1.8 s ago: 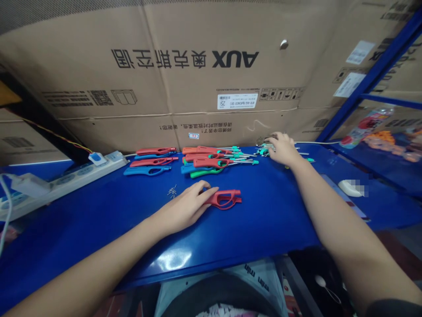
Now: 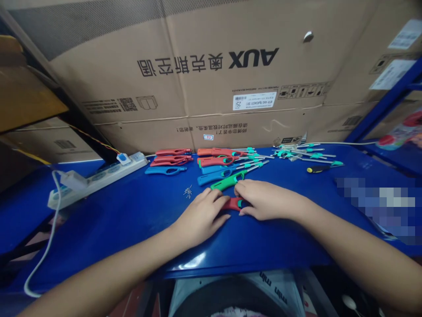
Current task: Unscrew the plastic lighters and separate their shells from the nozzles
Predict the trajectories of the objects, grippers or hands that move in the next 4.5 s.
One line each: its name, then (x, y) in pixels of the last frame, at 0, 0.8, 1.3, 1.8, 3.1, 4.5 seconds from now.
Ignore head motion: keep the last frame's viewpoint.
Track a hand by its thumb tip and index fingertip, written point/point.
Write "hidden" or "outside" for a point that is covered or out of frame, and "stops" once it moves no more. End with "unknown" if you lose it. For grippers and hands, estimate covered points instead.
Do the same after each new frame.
red plastic lighter: (233, 203) (232, 206) (226, 190) (201, 172) (213, 178) (209, 204)
metal nozzle with white wires: hidden hidden hidden (234, 194) (231, 188) (300, 152)
left hand: (230, 217)/(232, 203) (231, 212)/(232, 204) (225, 197)/(225, 190) (209, 184)/(208, 179) (226, 189)/(224, 178) (204, 210)/(207, 206)
right hand: (241, 215)/(241, 202) (241, 219)/(241, 201) (238, 188)/(237, 188) (238, 189)/(242, 193) (240, 184)/(241, 185) (298, 156)/(302, 150)

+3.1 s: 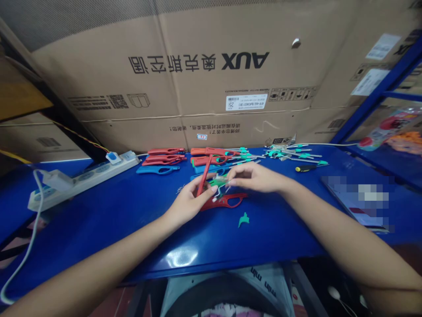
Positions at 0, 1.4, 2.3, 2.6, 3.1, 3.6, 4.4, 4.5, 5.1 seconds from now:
red plastic lighter: (204, 176) (201, 202) (160, 163) (155, 165) stops
metal nozzle with white wires: (223, 187) (290, 152) hidden hidden hidden hidden hidden hidden hidden
green plastic lighter: (218, 181) (218, 181) (221, 196) (221, 197) (226, 198) (223, 189) (205, 171) (205, 172) (199, 175)
metal nozzle with green fittings: hidden hidden hidden hidden hidden (262, 200) (229, 185) (229, 186) (238, 166)
left hand: (218, 188)/(216, 177) (196, 209)/(199, 205) (157, 170)/(162, 160) (200, 189)/(202, 182) (223, 204)/(226, 197) (220, 195)/(221, 187) (209, 182)/(206, 175) (211, 185)/(205, 178) (207, 181)/(201, 184)
right hand: (231, 183)/(233, 184) (287, 156)/(291, 150) (233, 204)/(232, 188) (234, 207)/(234, 192) (234, 211)/(233, 193) (239, 192)/(240, 186) (234, 184)/(237, 188) (234, 184)/(236, 188) (242, 166)/(246, 172)

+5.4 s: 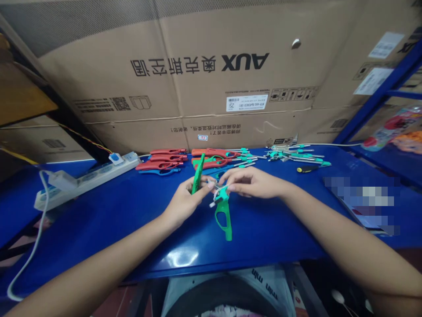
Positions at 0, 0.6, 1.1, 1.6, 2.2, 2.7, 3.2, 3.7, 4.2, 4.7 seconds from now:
green plastic lighter: (198, 174) (223, 205) (219, 210) (153, 178) stops
metal nozzle with green fittings: (222, 192) (276, 154) (272, 154) hidden hidden hidden hidden hidden hidden hidden
blue plastic lighter: (208, 178) (208, 178) (208, 178) (212, 182) (221, 209) (221, 204) (221, 202) (221, 189) (206, 187) (201, 178)
metal nozzle with white wires: hidden hidden hidden hidden hidden hidden hidden hidden (225, 189) (237, 179)
left hand: (218, 184)/(215, 183) (218, 214)/(225, 204) (208, 214)/(219, 202) (139, 181)/(149, 174) unknown
right hand: (229, 190)/(231, 194) (278, 151)/(276, 155) (272, 155)/(268, 155) (236, 178)/(233, 178) (242, 216)/(237, 202) (232, 217)/(231, 201) (233, 216)/(232, 202) (234, 191)/(237, 193) (231, 183)/(236, 187) (241, 178)/(246, 180)

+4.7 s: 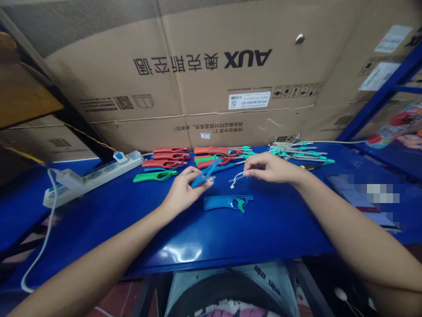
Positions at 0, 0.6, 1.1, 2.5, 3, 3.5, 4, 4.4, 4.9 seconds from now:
blue plastic lighter: (205, 174) (211, 182) (215, 192) (227, 201) (164, 157) (161, 152) stops
metal nozzle with white wires: (240, 176) (222, 199) (218, 213) (320, 164) (281, 155) hidden hidden hidden hidden
blue plastic lighter: (213, 169) (213, 169) (213, 169) (213, 169) (213, 169) (214, 170) (231, 185) (225, 188) (223, 193)
left hand: (213, 181)/(209, 182) (221, 193)/(222, 184) (214, 205)/(221, 186) (211, 208)/(219, 198) (157, 163)/(158, 157) (181, 162)/(185, 157) (220, 197)/(226, 183) (218, 196)/(223, 184) (218, 200)/(222, 192)
right hand: (244, 175)/(249, 177) (228, 198)/(231, 201) (221, 209)/(223, 208) (313, 163)/(321, 171) (279, 156)/(284, 159) (228, 175)/(228, 169) (238, 181)/(240, 187) (230, 200)/(233, 190) (226, 205)/(228, 190)

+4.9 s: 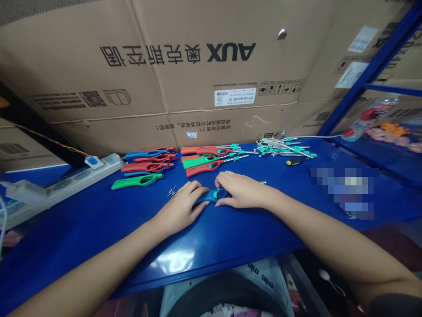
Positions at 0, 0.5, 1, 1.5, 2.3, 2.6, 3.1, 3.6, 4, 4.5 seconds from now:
blue plastic lighter: (212, 195) (213, 201) (207, 184) (181, 174) (184, 176) (188, 179) (205, 191) (212, 192) (214, 198) (149, 169)
metal nozzle with white wires: hidden hidden hidden (213, 183) (216, 161) (209, 184) (225, 197) (273, 138) hidden hidden
red plastic lighter: (203, 168) (203, 168) (203, 168) (203, 168) (203, 168) (203, 168) (203, 168) (203, 168) (203, 168) (202, 193)
left hand: (208, 202)/(211, 193) (212, 208)/(215, 195) (208, 194)/(207, 185) (195, 182)/(192, 182) (208, 186)/(205, 182) (211, 192)/(206, 183) (205, 204)/(206, 195) (205, 201)/(214, 185) (206, 207)/(213, 194) (148, 175)/(152, 168)
right hand: (217, 207)/(218, 191) (217, 214)/(219, 195) (220, 180)/(221, 184) (219, 182)/(222, 187) (222, 175)/(229, 174) (209, 196)/(211, 194) (241, 212)/(241, 206) (276, 142)/(276, 140) (250, 151)/(241, 141) (219, 197)/(220, 191)

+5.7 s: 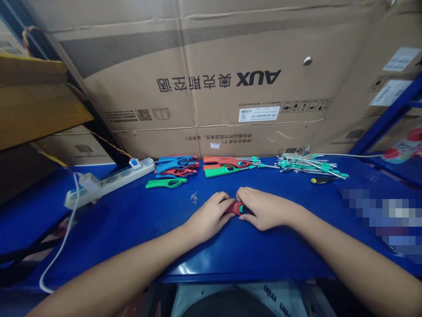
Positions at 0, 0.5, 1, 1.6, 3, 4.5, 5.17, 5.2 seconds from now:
red plastic lighter: (234, 208) (232, 197) (218, 177) (210, 181) (236, 202) (169, 178) (161, 179) (161, 179)
metal nozzle with green fittings: hidden hidden (239, 194) (258, 176) (286, 160) hidden hidden hidden
green plastic lighter: (220, 171) (220, 171) (220, 171) (220, 171) (220, 171) (231, 176) (230, 181) (230, 181)
left hand: (234, 213)/(238, 205) (231, 202)/(234, 194) (222, 188)/(218, 180) (219, 188)/(217, 189) (231, 209)/(235, 194) (163, 185)/(167, 177) (222, 200)/(225, 183) (223, 201)/(226, 184)
right hand: (241, 217)/(242, 209) (245, 194)/(248, 197) (242, 191)/(246, 196) (259, 174)/(262, 182) (281, 162)/(273, 153) (249, 178)/(248, 180) (237, 170)/(234, 167) (237, 170)/(235, 168)

